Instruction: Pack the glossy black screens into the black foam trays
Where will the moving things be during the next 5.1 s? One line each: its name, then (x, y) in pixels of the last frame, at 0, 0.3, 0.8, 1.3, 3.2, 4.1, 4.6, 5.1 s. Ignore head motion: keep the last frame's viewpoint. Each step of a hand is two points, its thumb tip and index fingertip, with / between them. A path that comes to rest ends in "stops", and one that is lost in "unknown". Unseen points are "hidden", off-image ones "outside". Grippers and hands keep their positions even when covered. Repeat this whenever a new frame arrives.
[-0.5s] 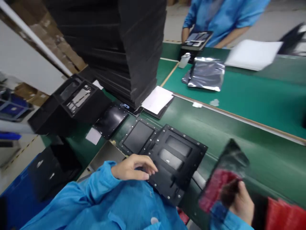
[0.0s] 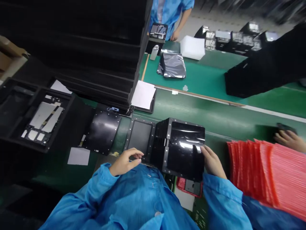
glossy black screen: (186, 150) (183, 148) (186, 152) (189, 153) (189, 156) hidden hidden hidden
black studded cover plate: (140, 137) (140, 137) (140, 137) (140, 137) (150, 145) (186, 144) stops
black studded cover plate: (102, 131) (102, 131) (102, 131) (102, 131) (102, 131) (102, 131) (112, 136) (141, 143)
left hand: (142, 160)/(144, 156) (158, 167)/(158, 154) (169, 159)/(160, 141) (173, 122)/(170, 119) (157, 155)/(153, 143) (159, 163)/(160, 152) (101, 143)/(95, 139) (126, 138)/(124, 133)
right hand: (198, 145)/(194, 143) (191, 158)/(195, 150) (195, 166)/(193, 154) (201, 128)/(195, 126) (183, 175)/(177, 160) unknown

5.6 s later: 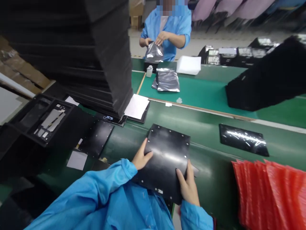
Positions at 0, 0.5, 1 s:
black studded cover plate: (164, 161) (168, 163) (174, 162)
flat dark pry tool: hidden (205, 167) (191, 170)
left hand: (151, 153)/(146, 139) (154, 153)/(146, 139) (168, 165)/(155, 143)
right hand: (179, 169)/(185, 159) (193, 167)/(197, 162) (193, 173)/(188, 167)

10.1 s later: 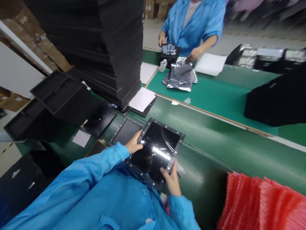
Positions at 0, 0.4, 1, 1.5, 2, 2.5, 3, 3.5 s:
black studded cover plate: (126, 133) (126, 133) (126, 133) (126, 133) (126, 133) (127, 133) (128, 135) (154, 150)
left hand: (144, 142)/(143, 128) (156, 121)/(155, 117) (142, 176)/(143, 172) (132, 166)/(140, 156) (134, 160)/(136, 143) (125, 138)/(124, 134) (122, 136)/(122, 131) (150, 183)/(150, 165)
right hand: (163, 161)/(173, 151) (178, 134)/(179, 132) (166, 132)/(161, 128) (154, 138)/(159, 133) (158, 172)/(162, 171) (162, 176)/(166, 168) (174, 173)/(170, 165) (166, 155)/(161, 148)

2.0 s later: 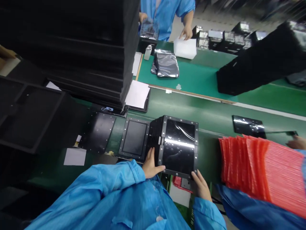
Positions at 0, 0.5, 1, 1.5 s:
black studded cover plate: (134, 138) (135, 139) (138, 142) (179, 151)
left hand: (164, 169)/(153, 148) (140, 147)/(134, 142) (138, 148)/(135, 142) (203, 192)/(192, 171)
right hand: (190, 171)/(188, 166) (195, 172)/(190, 161) (215, 170)/(202, 161) (200, 154)/(186, 147)

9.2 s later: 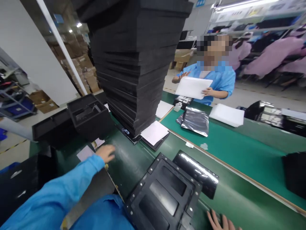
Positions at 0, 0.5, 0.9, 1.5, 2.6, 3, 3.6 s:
glossy black screen: (197, 173) (183, 178) (171, 182) (150, 189) (163, 205) (167, 203) (156, 181)
left hand: (112, 155)/(114, 150) (102, 200)/(104, 193) (114, 192)/(117, 186) (106, 179)/(110, 177) (165, 159)/(166, 155) (146, 228)/(154, 220) (134, 217)/(146, 213)

